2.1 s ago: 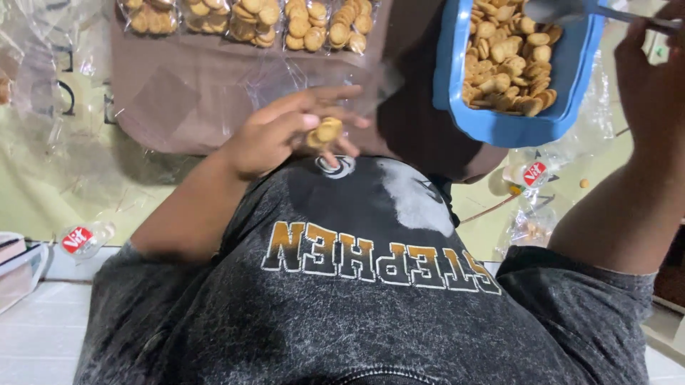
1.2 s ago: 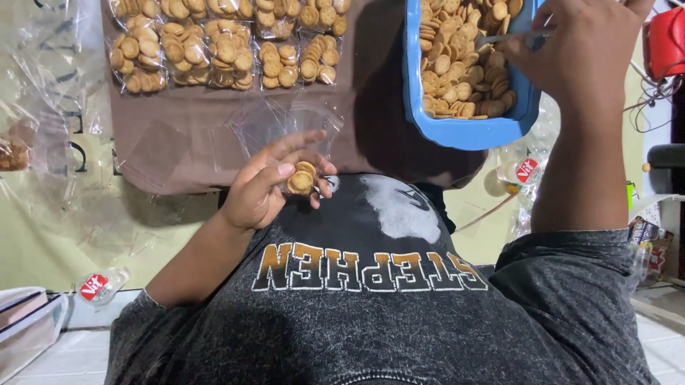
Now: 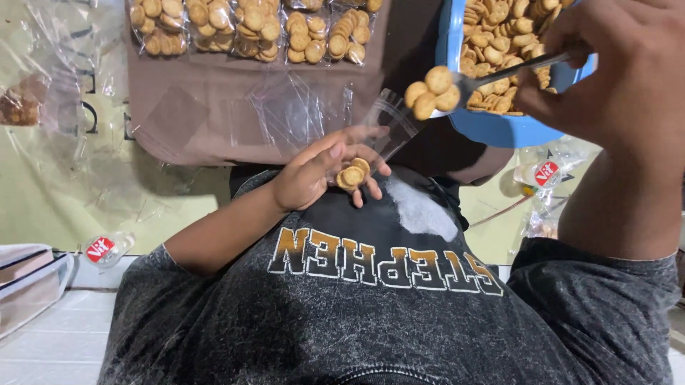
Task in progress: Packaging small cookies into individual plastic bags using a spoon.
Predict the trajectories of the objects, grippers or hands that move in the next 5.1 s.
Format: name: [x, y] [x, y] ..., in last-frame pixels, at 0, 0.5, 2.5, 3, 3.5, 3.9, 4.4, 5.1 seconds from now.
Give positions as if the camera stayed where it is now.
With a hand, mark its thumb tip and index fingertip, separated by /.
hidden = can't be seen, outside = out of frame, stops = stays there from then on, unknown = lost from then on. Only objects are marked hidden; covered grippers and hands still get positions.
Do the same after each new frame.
metal spoon: [495, 76] [428, 107] hidden hidden hidden [542, 7] stops
clear plastic bag of cookies: [370, 148] [369, 148] [357, 144] stops
left hand: [340, 148]/[382, 133] [336, 146]/[375, 120] [337, 135]/[377, 113] [330, 137]/[382, 122] [337, 140]/[385, 121] [338, 138]/[386, 119] [336, 138]/[384, 121] [339, 137]/[386, 127]
right hand: [533, 71]/[559, 51] [453, 78]/[494, 92] unknown

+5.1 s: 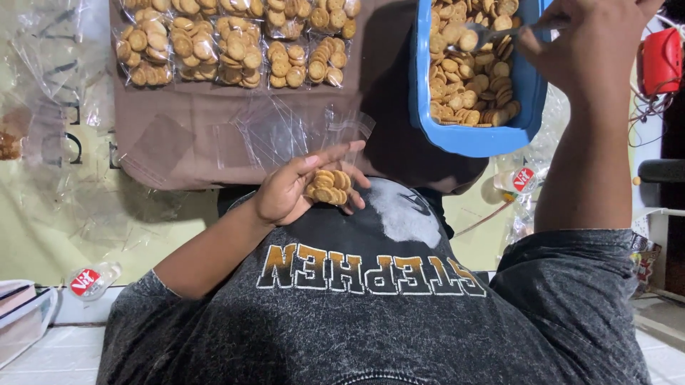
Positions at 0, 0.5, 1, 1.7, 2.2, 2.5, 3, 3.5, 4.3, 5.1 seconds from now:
metal spoon: [499, 33] [490, 40] [488, 42] [487, 53] [489, 51] [506, 50] [472, 86] [422, 111] [406, 122] hidden
right hand: [521, 25]/[547, 20] [500, 36]/[526, 24] [499, 39]/[520, 31] [499, 52]/[523, 44] [510, 50]/[526, 45] [531, 45]/[552, 43] [492, 83]/[523, 63] [449, 94]/[467, 90] [427, 111]/[458, 119] unknown

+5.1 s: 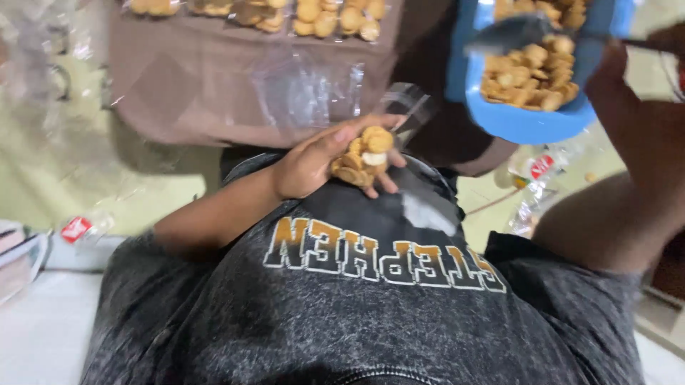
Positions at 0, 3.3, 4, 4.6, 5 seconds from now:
metal spoon: hidden [569, 51] [575, 34] [545, 43] [553, 51]
clear plastic bag of cookies: [374, 144] [388, 123] [379, 120] [377, 144] [366, 138]
left hand: [351, 130]/[401, 120] [352, 113]/[408, 94] [340, 119]/[404, 95] [381, 184]/[406, 129] [373, 171]/[384, 102]

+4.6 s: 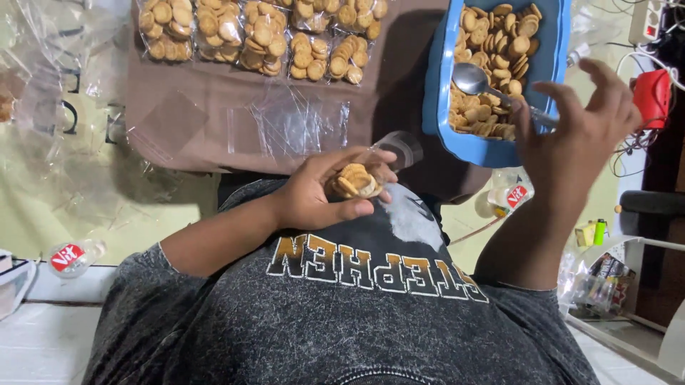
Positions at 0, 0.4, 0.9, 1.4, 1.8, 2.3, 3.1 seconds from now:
clear plastic bag of cookies: [366, 174] [356, 170] [368, 161] [370, 152] [363, 156] [364, 157] [363, 173]
left hand: [370, 209]/[390, 162] [363, 199]/[371, 140] [359, 171]/[373, 141] [352, 138]/[357, 132] [351, 140]/[353, 138] [362, 155]/[363, 121] [358, 146]/[367, 146]
right hand: [521, 97]/[540, 84] [382, 185]/[378, 165] [395, 167]/[389, 157] [411, 148]/[410, 149] [378, 161]/[386, 137] [397, 150]/[381, 137] [389, 152]/[377, 136]

